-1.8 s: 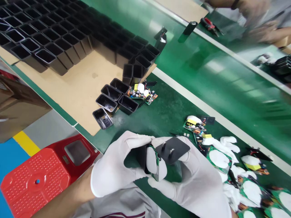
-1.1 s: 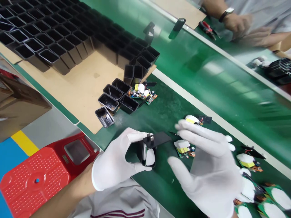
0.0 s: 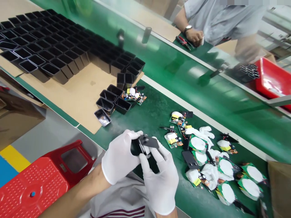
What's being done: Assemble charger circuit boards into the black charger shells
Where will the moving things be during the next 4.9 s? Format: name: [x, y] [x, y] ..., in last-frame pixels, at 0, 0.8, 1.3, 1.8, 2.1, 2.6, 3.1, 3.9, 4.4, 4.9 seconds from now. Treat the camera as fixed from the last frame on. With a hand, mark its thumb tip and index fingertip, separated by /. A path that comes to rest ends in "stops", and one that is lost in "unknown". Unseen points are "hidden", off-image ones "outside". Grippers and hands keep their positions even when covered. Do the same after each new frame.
black charger shell: [138, 146] [139, 149] [141, 151] [140, 151] [141, 150] [142, 151] [145, 151] [143, 153] [149, 153] [156, 152]
left hand: [144, 149]/[141, 135] [144, 148]/[141, 136] [143, 154]/[144, 137] [142, 150]/[143, 139] [143, 150]/[144, 136] [141, 151]/[148, 142] [141, 145]/[148, 142] [138, 148]/[145, 142] [149, 171]/[148, 140] [146, 158]/[143, 141]
right hand: [145, 152]/[148, 143] [147, 152]/[149, 147] [153, 152]/[150, 148] [148, 155]/[148, 144] [149, 152]/[149, 145] [146, 151]/[146, 143] [148, 151]/[144, 143] [144, 152]/[141, 144] unknown

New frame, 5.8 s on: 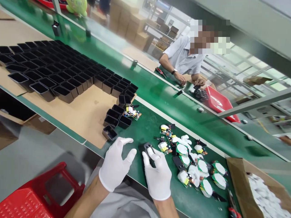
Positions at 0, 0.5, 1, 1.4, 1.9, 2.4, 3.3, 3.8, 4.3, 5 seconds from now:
black charger shell: [147, 151] [175, 149] [175, 141] [150, 147] [181, 109] [175, 102] stops
black charger shell: [110, 133] [110, 133] [110, 133] [110, 133] [110, 133] [113, 139] [126, 143] [126, 143] [145, 154] [148, 157]
circuit board with black plug cap: [129, 111] [129, 111] [129, 111] [129, 111] [129, 111] [130, 111] [156, 150] [159, 152] [165, 161] [157, 159]
left hand: [132, 148]/[133, 142] [132, 151]/[132, 143] [132, 151]/[133, 143] [132, 149]/[133, 141] [119, 144]/[116, 140] [117, 139]/[110, 130] [154, 151]/[154, 148] [135, 156]/[128, 136] [149, 165]/[150, 141] [152, 167]/[154, 143]
right hand: [147, 153]/[147, 149] [165, 151]/[163, 146] [173, 147]/[175, 142] [150, 152]/[148, 148] [181, 104]/[182, 105] [134, 112]/[133, 110] [163, 154]/[161, 152] [162, 157]/[154, 142] [163, 168]/[159, 147] [154, 175]/[160, 166]

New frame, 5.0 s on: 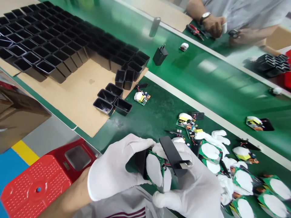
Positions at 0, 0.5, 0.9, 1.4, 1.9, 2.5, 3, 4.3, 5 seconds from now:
black charger shell: [143, 163] [143, 162] [143, 161] [141, 162] [140, 159] [140, 161] [139, 161] stops
circuit board with black plug cap: [157, 170] [153, 166] [160, 170] [152, 166] [145, 161] [152, 169] [146, 165] [141, 162] [144, 164]
left hand: [150, 174]/[157, 143] [148, 172]/[156, 145] [152, 175]/[153, 144] [154, 178]/[156, 145] [156, 173]/[157, 160] [152, 179]/[152, 144] [152, 177]/[154, 146] [153, 173]/[165, 156] [150, 175]/[151, 145]
right hand: [145, 198]/[160, 182] [138, 187]/[150, 164] [161, 200]/[168, 150] [144, 188]/[155, 158] [136, 174]/[147, 144] [161, 194]/[165, 158] [145, 189]/[155, 156] [135, 184]/[145, 150] [140, 184]/[151, 155]

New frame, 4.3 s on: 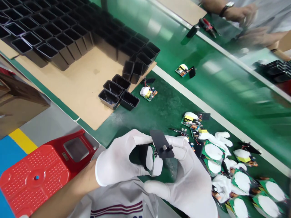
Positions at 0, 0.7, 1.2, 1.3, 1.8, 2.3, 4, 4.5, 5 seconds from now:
black charger shell: [145, 156] [144, 157] [144, 156] [144, 156] [144, 157] [144, 158] [138, 144] [143, 138] [139, 144]
circuit board with black plug cap: [154, 160] [157, 164] [155, 162] [154, 162] [154, 162] [160, 169] [147, 135] [152, 130] [147, 140]
left hand: [159, 171]/[174, 155] [155, 173]/[159, 143] [154, 172]/[158, 141] [155, 173]/[158, 142] [153, 172]/[159, 142] [155, 175]/[159, 145] [138, 146]/[147, 134] [141, 141]/[146, 134] [136, 147]/[145, 138]
right hand: [142, 181]/[153, 148] [147, 181]/[160, 154] [144, 175]/[157, 154] [144, 175]/[156, 154] [144, 180]/[158, 155] [151, 191]/[164, 163] [148, 149]/[144, 136] unknown

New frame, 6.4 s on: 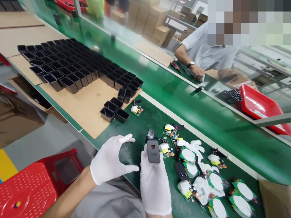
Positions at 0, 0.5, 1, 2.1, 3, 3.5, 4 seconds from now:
black charger shell: hidden [152, 151] [136, 151] [120, 147] [90, 121] [89, 120] [92, 121]
circuit board with black plug cap: hidden [166, 142] [142, 148] [125, 143] [92, 115] [92, 117] [95, 118]
left hand: [132, 164]/[131, 136] [133, 163]/[131, 136] [139, 153]/[136, 140] [118, 147]/[120, 140] [73, 141]/[71, 136] [93, 123]/[84, 116] [93, 124]/[85, 118]

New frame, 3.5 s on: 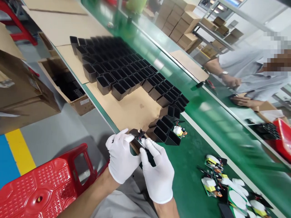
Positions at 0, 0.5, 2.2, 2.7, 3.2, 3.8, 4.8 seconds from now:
black charger shell: [137, 144] [140, 144] [145, 146] [144, 147] [163, 153] hidden [165, 168]
circuit board with black plug cap: [141, 140] [144, 142] [150, 139] [147, 144] [179, 144] hidden [169, 169]
left hand: [137, 144]/[134, 138] [137, 146]/[134, 140] [141, 156]/[138, 136] [131, 168]/[129, 131] [137, 163]/[134, 137] [139, 165]/[136, 141] [137, 169]/[137, 143]
right hand: [144, 148]/[144, 139] [147, 151]/[151, 147] [148, 150]/[148, 142] [144, 149]/[147, 139] [170, 156]/[166, 144] unknown

